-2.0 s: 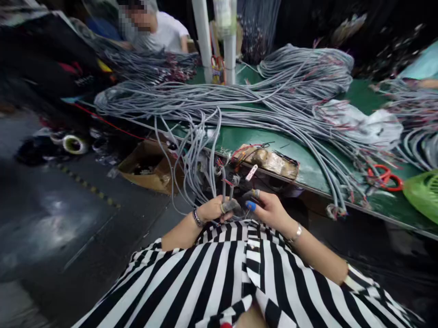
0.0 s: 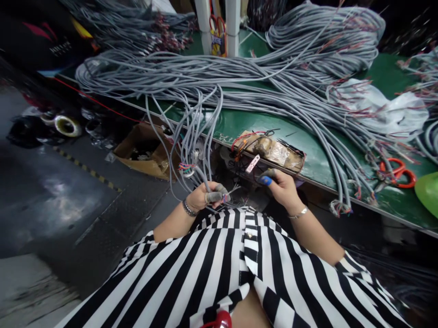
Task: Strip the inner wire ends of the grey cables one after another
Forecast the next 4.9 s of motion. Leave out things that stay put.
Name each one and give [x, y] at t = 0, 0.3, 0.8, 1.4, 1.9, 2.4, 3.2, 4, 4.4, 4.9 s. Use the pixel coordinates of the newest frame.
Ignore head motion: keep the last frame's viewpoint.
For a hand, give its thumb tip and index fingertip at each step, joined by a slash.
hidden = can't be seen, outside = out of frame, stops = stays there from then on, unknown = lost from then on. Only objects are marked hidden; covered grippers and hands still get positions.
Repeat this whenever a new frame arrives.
bunch of grey cables: [205, 180] [210, 179] [210, 181] [209, 182] [206, 189] [209, 188] [215, 163] [228, 169] [211, 180] [220, 176]
left hand: [223, 196]/[226, 199] [232, 193]/[231, 193] [237, 197]/[233, 197] [236, 201]/[233, 201] [227, 200]/[227, 201] [232, 203]/[230, 205] [239, 174]/[238, 172] [249, 179]/[245, 178] [239, 191]/[239, 189] [240, 185]/[244, 186]
right hand: [262, 179]/[261, 182] [250, 193]/[249, 202] [247, 198]/[241, 195] [246, 201]/[239, 197] [264, 181]/[266, 182] [238, 200]/[239, 205] [258, 157]/[259, 167] [262, 152]/[251, 167] [264, 156]/[255, 170] [264, 158]/[253, 171]

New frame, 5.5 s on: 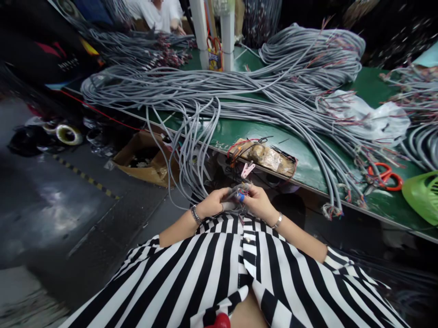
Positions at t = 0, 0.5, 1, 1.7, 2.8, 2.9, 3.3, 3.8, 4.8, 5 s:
bunch of grey cables: [229, 197] [231, 195] [230, 191] [231, 193] [229, 196] [229, 195] [231, 198] [224, 188] [232, 208] [233, 198]
left hand: [239, 208]/[237, 200] [239, 193]/[235, 201] [234, 190]/[230, 195] [235, 191]/[232, 196] [229, 195]/[229, 197] [231, 194]/[229, 195] [236, 202]/[232, 200] [224, 187]/[221, 189] [233, 212]/[233, 213] [235, 198]/[234, 199]
right hand: [235, 196]/[237, 194] [236, 194]/[238, 189] [236, 195]/[237, 187] [237, 192]/[240, 193] [236, 192]/[240, 193] [238, 191]/[241, 192] [239, 193]/[241, 186] [239, 198]/[240, 181] [241, 204]/[245, 205] [243, 189]/[248, 192]

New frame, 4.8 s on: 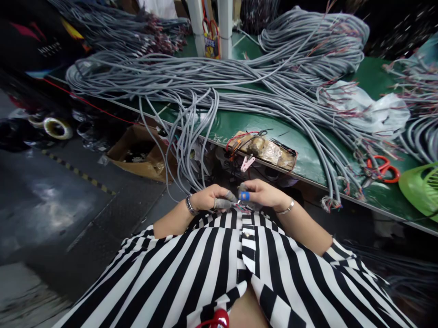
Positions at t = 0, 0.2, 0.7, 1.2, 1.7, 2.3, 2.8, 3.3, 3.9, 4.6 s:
bunch of grey cables: [231, 202] [233, 193] [231, 191] [231, 179] [235, 174] [236, 175] [230, 191] [233, 176] [232, 186] [244, 203]
left hand: [232, 207]/[233, 207] [235, 192]/[234, 194] [233, 193]/[234, 195] [232, 182]/[233, 178] [238, 175]/[238, 173] [241, 177]/[239, 177] [233, 190]/[233, 187] [236, 178]/[235, 175] [235, 187]/[235, 187] [257, 200]/[248, 206]
right hand: [241, 199]/[245, 200] [243, 183]/[247, 186] [239, 182]/[244, 185] [257, 158]/[252, 172] [252, 154]/[251, 167] [252, 155]/[250, 167] [258, 157]/[249, 170] [250, 156]/[247, 168] [255, 159]/[247, 170] [267, 173]/[253, 178]

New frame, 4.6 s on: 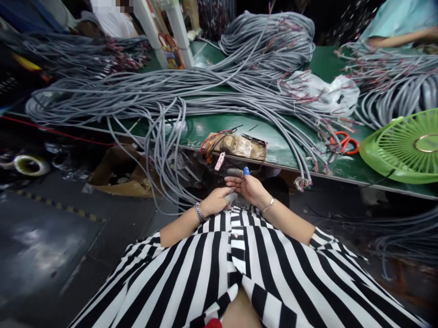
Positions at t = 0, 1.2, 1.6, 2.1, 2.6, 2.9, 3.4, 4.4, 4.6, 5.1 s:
bunch of grey cables: [226, 200] [253, 193] hidden hidden hidden hidden hidden hidden hidden hidden
bunch of grey cables: [299, 158] [299, 158] [298, 158] [299, 110] outside [138, 199] [194, 195] [195, 186] [194, 184] [208, 207]
left hand: [237, 195]/[232, 202] [260, 193]/[255, 193] [291, 152]/[300, 152] [306, 119]/[303, 118] unknown
right hand: [242, 167]/[230, 175] [270, 181]/[254, 190] [265, 189]/[257, 198] [258, 194]/[259, 204] [246, 199]/[249, 206] [233, 201]/[239, 207] [202, 207]/[203, 199] [216, 196]/[218, 189] [219, 196]/[220, 182] [220, 205]/[226, 209]

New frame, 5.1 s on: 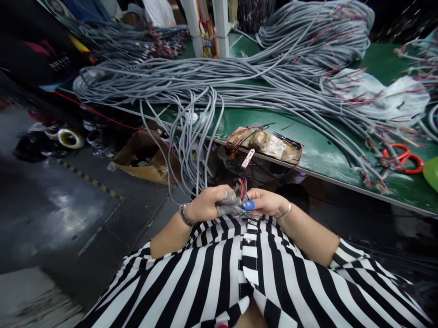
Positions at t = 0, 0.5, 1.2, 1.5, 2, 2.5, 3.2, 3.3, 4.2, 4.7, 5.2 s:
bunch of grey cables: [229, 204] [213, 182] [211, 198] [213, 183] [219, 178] [226, 179] [223, 155] [223, 155] [229, 157] [231, 157] [230, 164]
left hand: [234, 211]/[235, 207] [213, 183]/[217, 193] [217, 205]/[220, 205] [217, 185]/[215, 195] [218, 185]/[220, 191] [231, 197]/[230, 197] [233, 170]/[233, 169] [235, 168]/[234, 168] [239, 172]/[239, 170] [241, 172]/[240, 171] [237, 180]/[238, 179]
right hand: [246, 206]/[249, 210] [235, 183]/[238, 188] [228, 207]/[232, 205] [236, 182]/[243, 189] [226, 183]/[224, 176] [235, 186]/[242, 191] [250, 155]/[253, 165] [252, 154]/[254, 164] [257, 145]/[250, 162] [255, 147]/[250, 161] [261, 154]/[253, 170]

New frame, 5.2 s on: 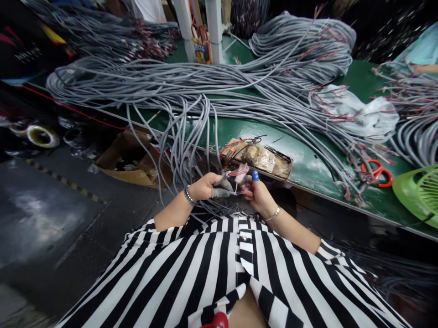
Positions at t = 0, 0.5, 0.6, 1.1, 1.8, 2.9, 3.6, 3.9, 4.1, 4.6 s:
bunch of grey cables: [223, 180] [224, 193] [222, 193] [215, 176] [226, 176] [226, 206] [224, 200] [226, 211] [218, 200] [215, 200]
left hand: [230, 197]/[231, 194] [232, 201]/[231, 199] [232, 200]/[230, 197] [227, 187]/[226, 183] [235, 187]/[233, 184] [231, 218]/[231, 213] [227, 202]/[226, 201] [226, 220]/[227, 214] [212, 203]/[215, 203] [212, 205]/[213, 205]
right hand: [254, 170]/[245, 184] [233, 213]/[241, 215] [232, 214]/[241, 217] [244, 169]/[242, 179] [248, 164]/[242, 176] [240, 194]/[243, 194] [239, 206]/[238, 192] [236, 199]/[236, 198] [241, 191]/[241, 189] [221, 202]/[218, 201]

